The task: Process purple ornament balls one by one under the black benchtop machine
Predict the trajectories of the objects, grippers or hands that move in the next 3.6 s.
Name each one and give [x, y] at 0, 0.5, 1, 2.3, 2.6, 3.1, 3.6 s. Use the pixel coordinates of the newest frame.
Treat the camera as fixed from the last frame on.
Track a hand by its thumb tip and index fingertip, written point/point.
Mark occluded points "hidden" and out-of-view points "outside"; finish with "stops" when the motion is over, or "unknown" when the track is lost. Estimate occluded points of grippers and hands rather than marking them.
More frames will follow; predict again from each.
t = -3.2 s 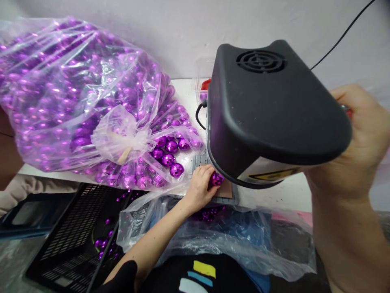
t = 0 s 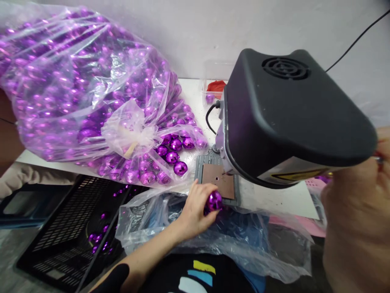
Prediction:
shiny purple ornament ball: [180, 168] [182, 167] [191, 165] [215, 173] [218, 173] [211, 170] [219, 177]
red machine lever handle: hidden hidden [370, 136] [363, 122] stops
left hand: [215, 208]/[219, 188] [184, 169]/[185, 159] [192, 168]/[190, 155] [219, 180]/[219, 169] [223, 180]/[221, 166] [217, 175]/[213, 162] [228, 185]/[223, 170]

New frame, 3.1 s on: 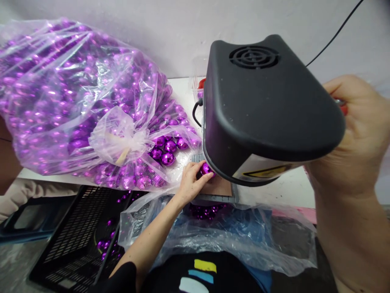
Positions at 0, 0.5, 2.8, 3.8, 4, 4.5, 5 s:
shiny purple ornament ball: [206, 170] [214, 176] [215, 175] hidden hidden hidden hidden
shiny purple ornament ball: [182, 143] [182, 143] [182, 143] [181, 145] [186, 149] [191, 175] [204, 173]
left hand: [212, 174]/[208, 161] [224, 183]/[218, 168] [224, 184]/[217, 168] [184, 140]/[183, 141] [189, 148]/[184, 146] [183, 168]/[192, 163] [207, 177]/[205, 165]
right hand: [295, 100]/[291, 111] [308, 89]/[291, 113] unknown

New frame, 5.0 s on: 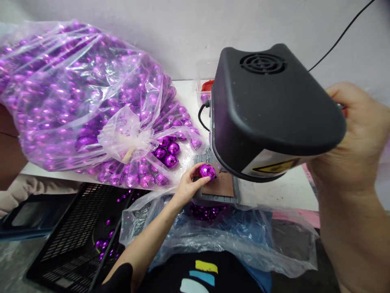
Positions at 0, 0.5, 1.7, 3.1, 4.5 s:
shiny purple ornament ball: [207, 173] [219, 176] [217, 178] [219, 175] hidden
shiny purple ornament ball: [171, 161] [171, 161] [171, 161] [171, 161] [198, 173]
red machine lever handle: [344, 112] [343, 111] [312, 202] hidden [341, 111]
left hand: [210, 177]/[208, 166] [221, 183]/[220, 170] [225, 183]/[222, 172] [224, 182]/[220, 168] [194, 173]/[198, 163]
right hand: [299, 97]/[295, 116] [303, 96]/[294, 114] [281, 192]/[280, 191] unknown

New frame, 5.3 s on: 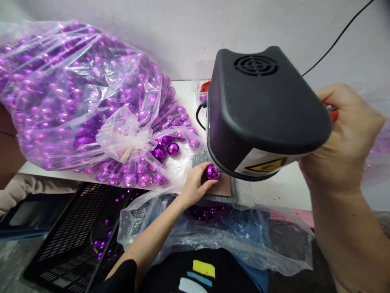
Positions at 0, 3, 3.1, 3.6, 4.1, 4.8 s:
shiny purple ornament ball: [212, 173] [216, 175] [214, 177] [195, 211] hidden hidden
shiny purple ornament ball: [194, 143] [194, 143] [194, 143] [194, 143] [194, 143] [200, 171]
left hand: [216, 180]/[215, 167] [223, 184]/[218, 168] [220, 187]/[216, 171] [206, 199]/[207, 184] [195, 140]/[193, 138] [200, 172]/[203, 163]

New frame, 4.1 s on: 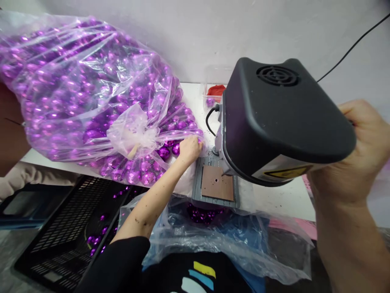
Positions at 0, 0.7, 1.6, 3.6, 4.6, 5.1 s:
shiny purple ornament ball: [199, 145] [206, 173] [219, 179] stops
red machine lever handle: hidden [351, 127] [349, 124] hidden [284, 210] [282, 209]
left hand: [201, 142]/[198, 140] [206, 174]/[208, 166] [224, 189]/[222, 173] stops

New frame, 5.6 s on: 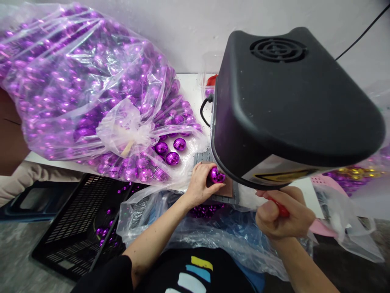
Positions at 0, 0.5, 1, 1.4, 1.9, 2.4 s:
shiny purple ornament ball: [217, 175] [217, 174] [217, 175] [214, 180] [192, 180] [183, 173]
red machine lever handle: [279, 208] [273, 204] [278, 207] [295, 189] [323, 159] [362, 117]
left hand: [225, 185]/[219, 168] [225, 185]/[220, 168] [224, 183]/[220, 169] [220, 188]/[216, 171] [196, 188]/[189, 167] [188, 185]/[181, 162]
right hand: [259, 197]/[258, 191] [259, 195]/[255, 191] [264, 194]/[260, 189] [338, 102]/[313, 123] [325, 97]/[308, 118] [323, 101]/[307, 114]

